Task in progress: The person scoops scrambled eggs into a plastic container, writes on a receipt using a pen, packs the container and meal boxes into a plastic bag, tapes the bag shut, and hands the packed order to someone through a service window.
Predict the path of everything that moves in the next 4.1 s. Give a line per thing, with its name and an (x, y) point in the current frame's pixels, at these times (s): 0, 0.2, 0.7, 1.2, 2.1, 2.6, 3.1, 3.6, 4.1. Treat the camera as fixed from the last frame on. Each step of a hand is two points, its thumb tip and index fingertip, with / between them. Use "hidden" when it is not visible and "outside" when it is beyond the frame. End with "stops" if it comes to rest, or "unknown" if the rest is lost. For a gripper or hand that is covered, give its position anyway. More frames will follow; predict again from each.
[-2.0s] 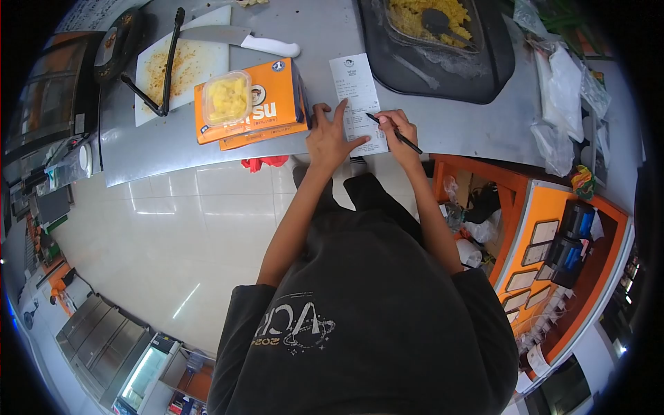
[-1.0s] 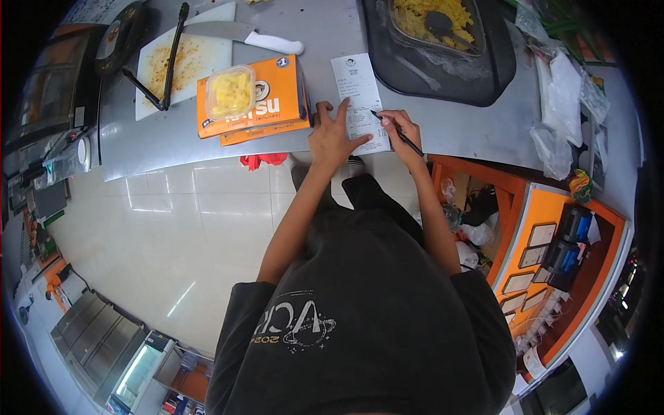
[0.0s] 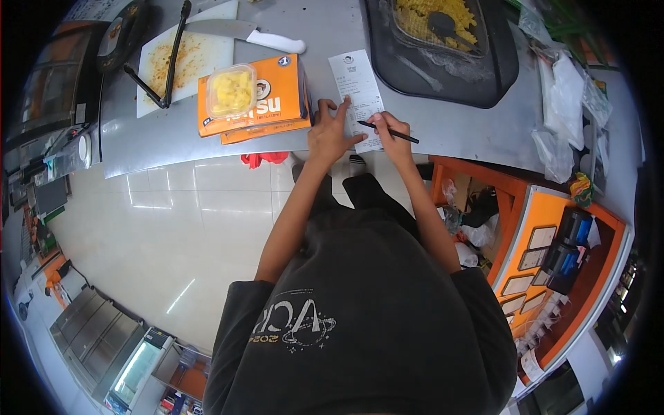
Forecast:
black pen: (389, 131) (391, 130) (413, 128) (401, 115) (361, 111) stops
clear plastic bag: hidden hidden hidden hidden hidden hidden hidden (591, 111) (573, 121)
left hand: (362, 139)/(346, 100) (361, 139)/(347, 100) (362, 138)/(347, 99) (360, 150)/(346, 100) (359, 149)/(350, 96) (339, 130)/(329, 92) (462, 82)/(468, 49) (569, 126)/(581, 114) (569, 130)/(569, 127)
right hand: (376, 115)/(372, 123) (376, 115)/(373, 122) (403, 110)/(393, 121) (384, 101)/(383, 114) (408, 124)/(421, 117) (575, 127)/(574, 125) (568, 108)/(570, 111) (594, 103)/(594, 106) (586, 122)/(584, 121)

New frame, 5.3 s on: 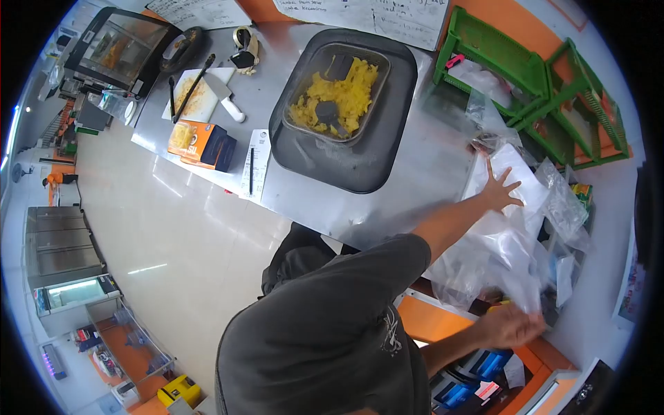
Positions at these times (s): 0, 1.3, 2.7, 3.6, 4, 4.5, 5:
clear plastic bag: (506, 259) (302, 229) (295, 256) (269, 223) (283, 228) (350, 240) (406, 253)
left hand: (501, 212)/(519, 203) (254, 214)/(272, 218) (261, 216)/(270, 216) (261, 218)/(274, 208) (245, 143)/(250, 146) (340, 222)/(347, 215) (346, 200)/(359, 221)
right hand: (533, 315)/(527, 309) (352, 265)/(374, 272) (360, 298)/(359, 294) (271, 241)/(273, 241) (370, 295)/(362, 294) (371, 244)/(383, 243) (452, 285)/(456, 258)

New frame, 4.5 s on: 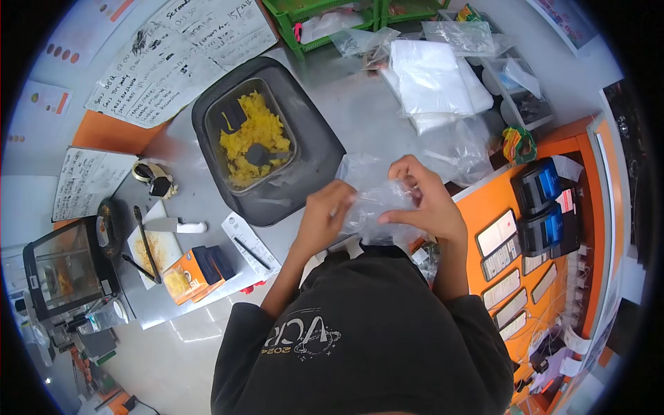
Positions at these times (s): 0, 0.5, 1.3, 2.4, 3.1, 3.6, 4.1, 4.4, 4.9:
small plastic container of scrambled eggs: (176, 282) (176, 282) (176, 282) (176, 282) (176, 282) (176, 282) (176, 282) (176, 282) (169, 235)
clear plastic bag: (376, 205) (414, 178) (389, 133) (369, 105) (317, 187) (206, 333) (207, 344) (183, 354) (167, 355)
left hand: (354, 204)/(353, 195) (338, 193)/(361, 197) (375, 161)/(360, 143) (351, 155)/(350, 141) (320, 279)/(314, 266) (188, 346)/(174, 348) (191, 374)/(182, 364) (178, 375)/(168, 361) (157, 372)/(147, 359)
right hand: (391, 189)/(398, 180) (465, 161)/(447, 143) (348, 17)/(350, 15) (388, 62)/(380, 66) (325, 136)/(326, 111) (246, 319)/(232, 304) (233, 316)/(229, 310) (197, 349)/(189, 345) (179, 253)/(158, 233)

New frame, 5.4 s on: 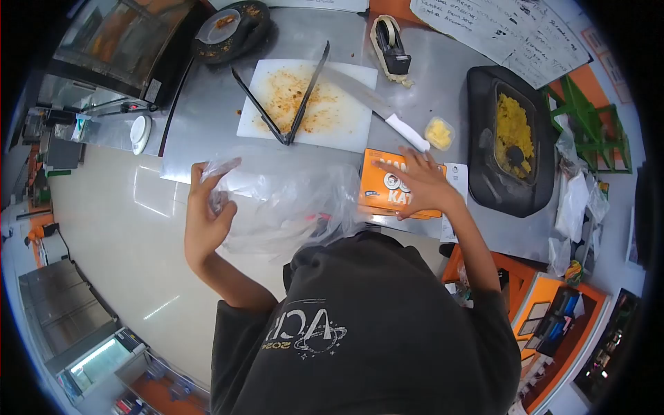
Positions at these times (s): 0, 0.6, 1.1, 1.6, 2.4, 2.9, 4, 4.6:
small plastic container of scrambled eggs: (439, 133) (439, 133) (439, 133) (439, 133) (439, 133) (439, 133) (440, 132) (322, 166)
orange Mang Katsu meal box: (400, 182) (348, 175) (260, 173) (273, 177) (269, 178) hidden hidden hidden
orange Mang Katsu meal box: (400, 212) (400, 212) (400, 212) (400, 212) (337, 185) (261, 179) (393, 197) (388, 205)
clear plastic bag: (285, 202) (254, 166) (239, 172) (255, 172) (260, 175) (265, 179) (381, 190) (363, 189)
left hand: (225, 208)/(235, 166) (217, 167)/(221, 137) (202, 182)/(204, 155) (215, 182)/(220, 153) (220, 180)/(224, 158) (216, 185)/(217, 161) (293, 182)/(294, 171) (225, 202)/(226, 141)
right hand: (406, 210)/(386, 157) (355, 224)/(321, 149) (262, 191)/(238, 163) (275, 202)/(250, 173) (332, 221)/(309, 164) (257, 203)/(238, 169) (442, 142)/(450, 114) (357, 197)/(339, 131)

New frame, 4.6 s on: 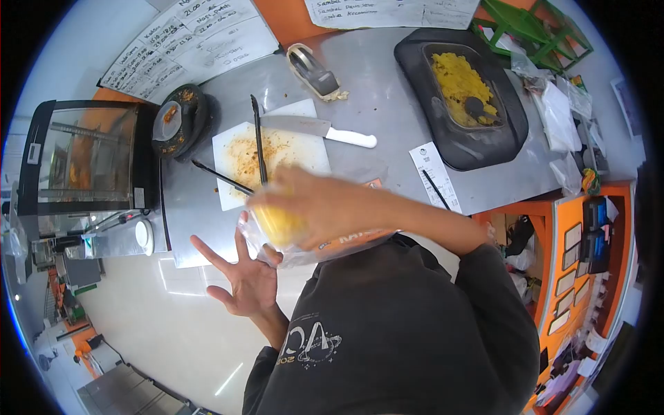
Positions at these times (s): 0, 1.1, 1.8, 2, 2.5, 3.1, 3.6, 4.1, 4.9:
small plastic container of scrambled eggs: (278, 221) (344, 244) (350, 223) (354, 222) (364, 219) (379, 215) (374, 209) (340, 217) (372, 213)
orange Mang Katsu meal box: hidden hidden hidden hidden hidden (423, 222) (447, 240) (391, 185) hidden
orange Mang Katsu meal box: (342, 230) (362, 212) (375, 212) (371, 213) (374, 220) (408, 202) (408, 216) (365, 204) (402, 215)
clear plastic bag: (311, 228) (343, 213) (352, 232) (350, 233) (363, 237) (395, 204) (402, 207) (353, 202) (411, 212)
left hand: (206, 285)/(196, 237) (344, 245)/(317, 202) (358, 240)/(351, 220) (358, 235)/(351, 215) (373, 241)/(368, 223) (406, 225)/(397, 202) (405, 179)/(385, 173) (310, 188)/(315, 205) (417, 168)/(401, 158)
right hand: (307, 238)/(263, 198) (362, 249)/(365, 193) (371, 232)/(369, 220) (356, 240)/(354, 231) (363, 251)/(354, 238) (425, 226)/(435, 176) (403, 193)/(390, 183) (442, 195)/(445, 190) (434, 213)/(451, 182)

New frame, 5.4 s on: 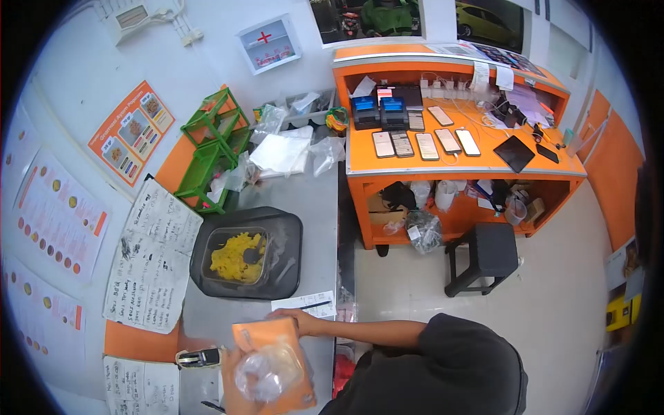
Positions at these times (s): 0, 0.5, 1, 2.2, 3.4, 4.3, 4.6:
small plastic container of scrambled eggs: (278, 365) hidden hidden (265, 340) (261, 342) (267, 341) (261, 339)
orange Mang Katsu meal box: (273, 363) (296, 347) (266, 313) (264, 337) stops
clear plastic bag: (268, 369) (311, 342) (264, 313) (259, 342) stops
black mesh food cover: (247, 253) (247, 253) (248, 253) (245, 265) (233, 250) (233, 236) (233, 236)
left hand: (281, 361)/(261, 347) (287, 315)/(282, 307) (265, 281)/(260, 282) (257, 340)/(257, 343) (261, 335)/(250, 337) (264, 343)/(252, 345) (259, 342)/(251, 341)
right hand: (284, 343)/(266, 320) (302, 329)/(295, 329) (289, 233)/(301, 235) (293, 228)/(292, 223) (197, 232)/(203, 226) (209, 215)/(208, 206) (280, 259)/(275, 256)

